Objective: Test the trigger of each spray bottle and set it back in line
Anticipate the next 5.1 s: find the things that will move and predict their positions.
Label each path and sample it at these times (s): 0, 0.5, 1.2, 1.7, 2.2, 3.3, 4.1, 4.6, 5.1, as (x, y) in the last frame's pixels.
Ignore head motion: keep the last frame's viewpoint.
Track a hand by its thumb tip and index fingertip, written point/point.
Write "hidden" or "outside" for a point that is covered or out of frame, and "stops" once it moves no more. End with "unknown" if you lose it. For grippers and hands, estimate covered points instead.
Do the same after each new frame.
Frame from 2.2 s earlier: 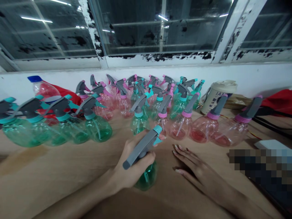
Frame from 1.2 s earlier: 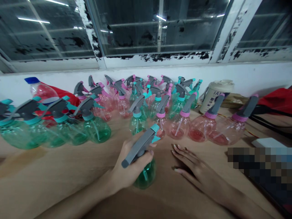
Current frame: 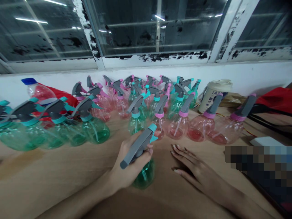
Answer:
green spray bottle with grey and teal trigger: (141, 159) (141, 159) (141, 161) (140, 163) (131, 162) (116, 123) stops
green spray bottle with grey and teal trigger: (136, 118) (136, 118) (136, 118) (136, 118) (136, 118) (134, 122) (150, 188) (160, 191) (158, 163)
right hand: (179, 172)/(172, 152) (179, 172)/(172, 152) (178, 172)/(172, 152) (176, 172)/(171, 153) (172, 163)/(167, 150) (128, 122)/(140, 118) (143, 189)/(150, 159) (164, 194)/(161, 157) (176, 165)/(170, 149)

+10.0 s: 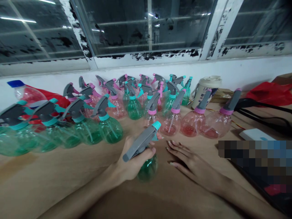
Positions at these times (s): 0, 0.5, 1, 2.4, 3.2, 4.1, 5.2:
left hand: (152, 147)/(152, 145) (152, 148)/(154, 147) (154, 147)/(156, 146) (153, 147)/(158, 143) (153, 149)/(158, 143) unknown
right hand: (174, 165)/(166, 148) (174, 166)/(167, 149) (174, 166)/(167, 148) (175, 166)/(167, 149) (175, 166)/(167, 149) (171, 166)/(165, 154) (145, 121)/(155, 112)

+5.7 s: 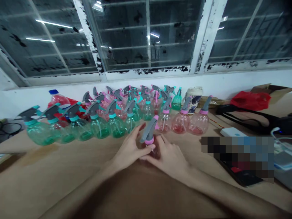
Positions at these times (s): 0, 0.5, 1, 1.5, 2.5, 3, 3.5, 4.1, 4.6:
pink spray bottle with grey and pink trigger: (149, 143) (145, 144) (148, 133) stops
left hand: (152, 145)/(147, 124) (148, 139)/(153, 130) (150, 135)/(152, 134) (151, 137)/(154, 137) (153, 136)/(154, 135) (155, 135)/(156, 136) (152, 135)/(154, 134) (152, 135)/(155, 134) (151, 137)/(154, 135)
right hand: (144, 155)/(152, 142) (161, 154)/(160, 139) (166, 153)/(163, 141) (168, 155)/(163, 141) stops

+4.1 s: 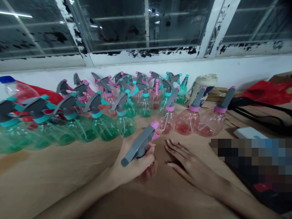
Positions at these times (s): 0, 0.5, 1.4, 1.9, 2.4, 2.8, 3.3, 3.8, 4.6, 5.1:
left hand: (151, 147)/(155, 145) (150, 151)/(154, 148) (150, 149)/(152, 145) (151, 150)/(153, 144) (148, 152)/(154, 147) (151, 150)/(155, 143) (151, 150)/(153, 150) (150, 150)/(156, 146) (151, 145)/(149, 146) (155, 140)/(150, 148)
right hand: (171, 165)/(165, 146) (171, 166)/(165, 147) (171, 166)/(165, 148) (172, 166)/(165, 147) (171, 166)/(166, 147) (171, 166)/(165, 148) (172, 166)/(165, 147) (171, 166)/(165, 147) (171, 166)/(165, 146) (151, 194)/(155, 145)

